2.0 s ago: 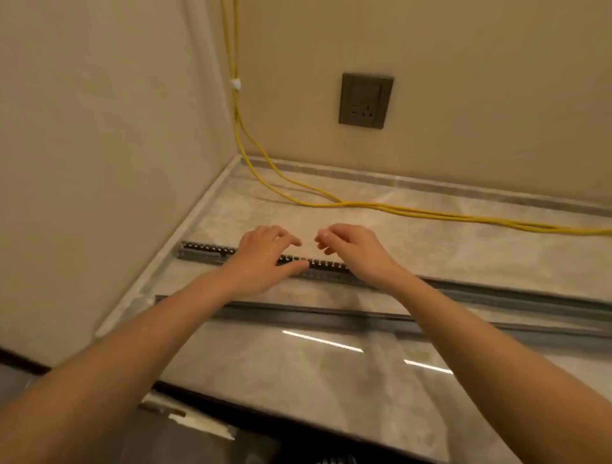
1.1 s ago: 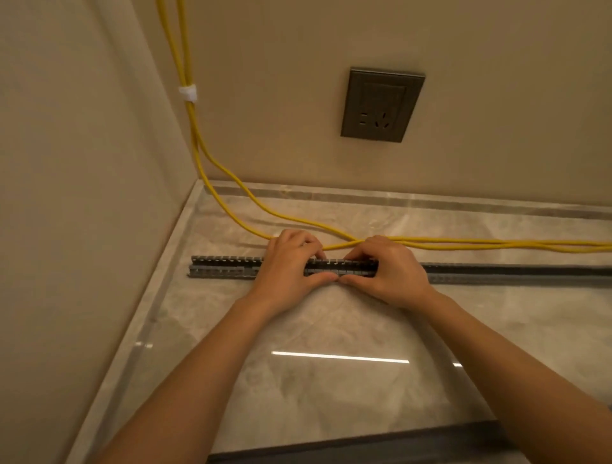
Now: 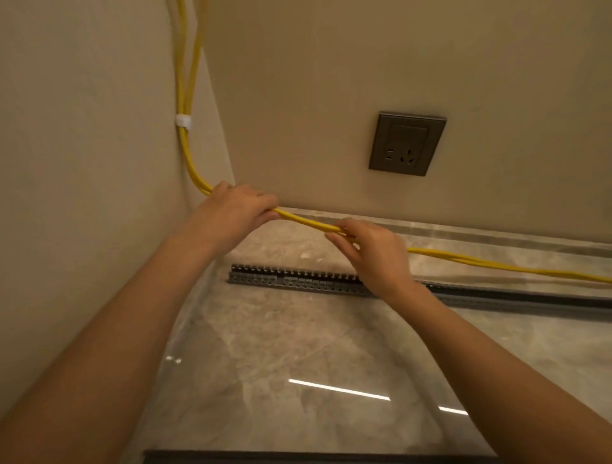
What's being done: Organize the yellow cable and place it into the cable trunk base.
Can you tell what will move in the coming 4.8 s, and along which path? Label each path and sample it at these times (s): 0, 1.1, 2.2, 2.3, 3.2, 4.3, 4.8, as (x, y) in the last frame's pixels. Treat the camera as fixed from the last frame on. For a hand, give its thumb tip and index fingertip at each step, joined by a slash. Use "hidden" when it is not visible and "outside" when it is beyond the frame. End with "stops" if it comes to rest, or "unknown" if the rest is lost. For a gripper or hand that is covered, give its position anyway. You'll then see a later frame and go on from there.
yellow cable bundle: (330, 228) (369, 256) (382, 271) (393, 273) stops
left hand: (281, 207)/(272, 206) (245, 243)/(252, 228) (241, 256)/(227, 249) (239, 256)/(222, 261) (244, 258)/(228, 262) (306, 291)/(308, 272) (315, 295)/(316, 272)
right hand: (327, 231)/(334, 226) (282, 245)/(282, 249) (309, 285)/(300, 254) (315, 286)/(314, 253) (337, 287)/(322, 270) (333, 294)/(326, 270) (331, 299)/(328, 277)

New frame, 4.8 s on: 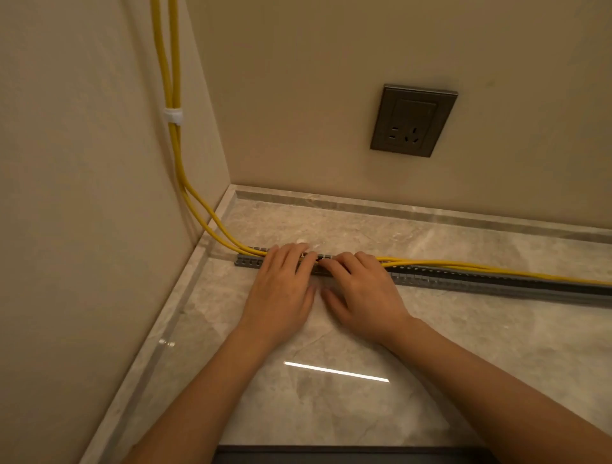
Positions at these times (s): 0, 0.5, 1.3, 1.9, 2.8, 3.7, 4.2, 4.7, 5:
yellow cable bundle: (392, 262) (387, 262) (397, 269) (408, 272) (468, 277) (469, 286) (599, 290) (548, 288) (535, 287)
left hand: (312, 283)/(313, 258) (363, 287)/(367, 246) (372, 288)/(379, 253) (406, 291)/(405, 255) (463, 296)/(459, 263) (465, 297)/(452, 267) (568, 310)/(540, 268) (593, 313)/(583, 274) (581, 312)/(570, 275)
right hand: (328, 287)/(325, 263) (393, 257)/(385, 248) (414, 276)/(416, 270) (407, 293)/(414, 270) (519, 269)/(515, 274) (531, 314)/(527, 295) (583, 314)/(554, 287) outside outside

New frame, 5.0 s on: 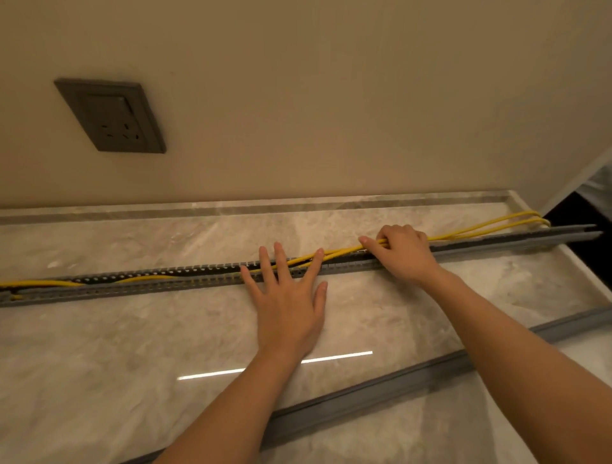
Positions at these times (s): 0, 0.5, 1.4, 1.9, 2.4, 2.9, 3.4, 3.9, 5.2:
yellow cable bundle: (298, 261) (308, 264) (337, 262) (339, 261) (345, 263) (349, 263) (349, 263) (431, 252) (466, 245)
left hand: (322, 278)/(317, 246) (325, 279)/(320, 253) (420, 264)/(401, 233) (420, 265)/(401, 233) (424, 266)/(406, 236) (431, 267)/(418, 244) (430, 267)/(411, 256) (493, 239)/(471, 218) (498, 253)/(463, 230)
right hand: (361, 234)/(377, 246) (362, 247)/(374, 239) (436, 233)/(426, 231) (446, 227)/(450, 237) (452, 242)/(476, 246) (454, 244)/(471, 252) (463, 259)/(465, 251) (509, 225)/(495, 232) (578, 205)/(533, 237)

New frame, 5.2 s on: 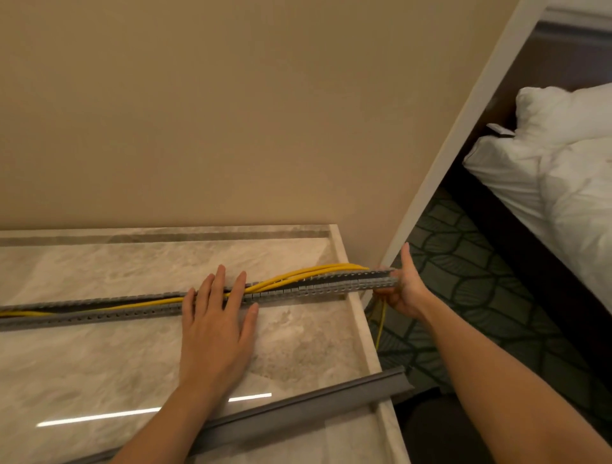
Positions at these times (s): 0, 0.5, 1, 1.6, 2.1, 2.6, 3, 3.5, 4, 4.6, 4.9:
yellow cable bundle: (253, 289) (257, 288) (257, 288) (234, 293) (171, 302) (172, 302) (173, 303) (173, 303) outside stops
left hand: (252, 304)/(241, 273) (251, 305)/(240, 277) (251, 304)/(241, 276) (252, 303)/(250, 269) (264, 308)/(270, 282) (262, 309)/(269, 282) (262, 308)/(269, 282) (261, 308)/(267, 280) (241, 312)/(246, 274) outside unknown
right hand: (403, 243)/(363, 278) (385, 251)/(386, 260) (388, 260)/(388, 266) (319, 298)/(328, 258) (311, 304)/(324, 279) (331, 290)/(346, 282) (331, 291)/(345, 285) (337, 295)/(355, 288) (305, 315)/(318, 294) outside unknown

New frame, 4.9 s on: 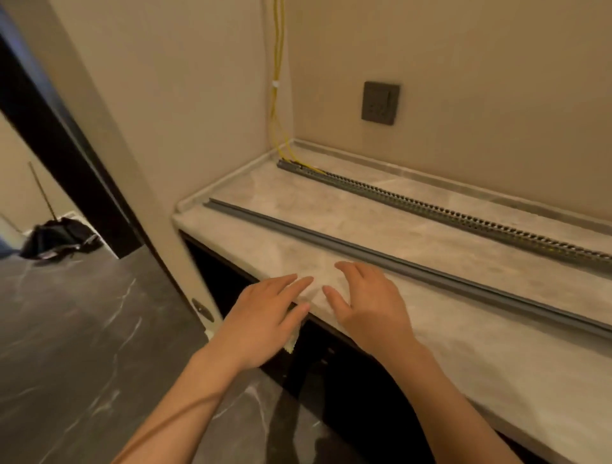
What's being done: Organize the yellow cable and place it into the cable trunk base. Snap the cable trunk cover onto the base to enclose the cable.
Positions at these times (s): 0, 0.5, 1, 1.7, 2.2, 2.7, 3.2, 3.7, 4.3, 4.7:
yellow cable bundle: (301, 165) (301, 165) (301, 165) (301, 165) (301, 165) (301, 165) (277, 133) (266, 127) (261, 120) (258, 115)
slotted gray cable trunk base: (416, 207) (416, 207) (416, 207) (416, 207) (416, 207) (416, 207) (412, 229) (406, 217) (415, 220) (411, 223)
smooth gray cable trunk cover: (382, 260) (382, 260) (378, 298) (422, 276) (457, 250) (444, 256) (446, 252) (457, 244) (446, 243) (447, 246)
left hand: (317, 301)/(317, 270) (243, 250)/(250, 231) (235, 212)/(242, 195) (268, 168)/(268, 165) (304, 147)/(298, 149) (281, 141)/(273, 140) (291, 145)/(289, 150) (284, 146)/(289, 149) stops
right hand: (322, 282)/(332, 255) (252, 241)/(260, 220) (247, 210)/(254, 208) (265, 168)/(283, 174) (301, 153)/(315, 153) (313, 174)/(327, 168) (319, 167)/(330, 164) (316, 161)/(331, 158) (298, 151)/(315, 152) (305, 151)/(314, 146)

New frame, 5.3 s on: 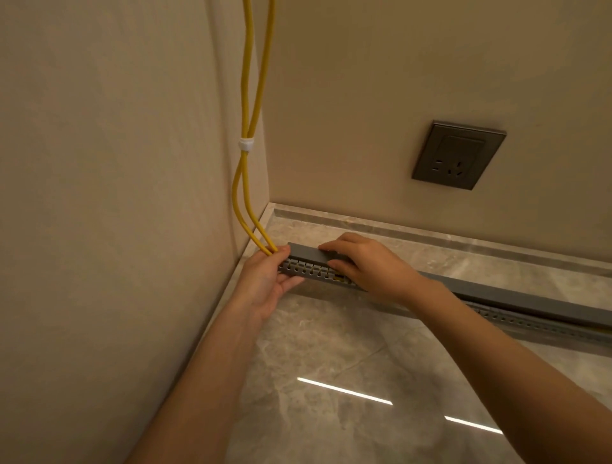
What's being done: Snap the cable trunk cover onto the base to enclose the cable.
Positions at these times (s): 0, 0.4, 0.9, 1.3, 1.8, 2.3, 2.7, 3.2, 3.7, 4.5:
slotted gray cable trunk base: (483, 315) (503, 318) (435, 302) (440, 303) (433, 295) (435, 293) (437, 295) (491, 303) (461, 298) (468, 305)
smooth gray cable trunk cover: (469, 291) (479, 294) (495, 298) (493, 283) (490, 294) (499, 293) (500, 294) (482, 291) (459, 286) (468, 293)
left hand: (290, 246)/(293, 245) (291, 246)/(297, 246) (297, 257)/(296, 242) (297, 264)/(300, 248) (284, 237)/(296, 237) (284, 236)/(298, 235) (300, 259)/(299, 237) (301, 256)/(300, 241) (304, 245)/(310, 251) (302, 249)/(305, 268)
right hand: (326, 257)/(316, 242) (326, 258)/(312, 246) (330, 260)/(315, 247) (333, 239)/(321, 231) (334, 253)/(318, 251) (336, 249)/(320, 246) (338, 249)/(321, 244) (329, 270)/(319, 248) (343, 270)/(338, 259) (340, 281)/(337, 271)

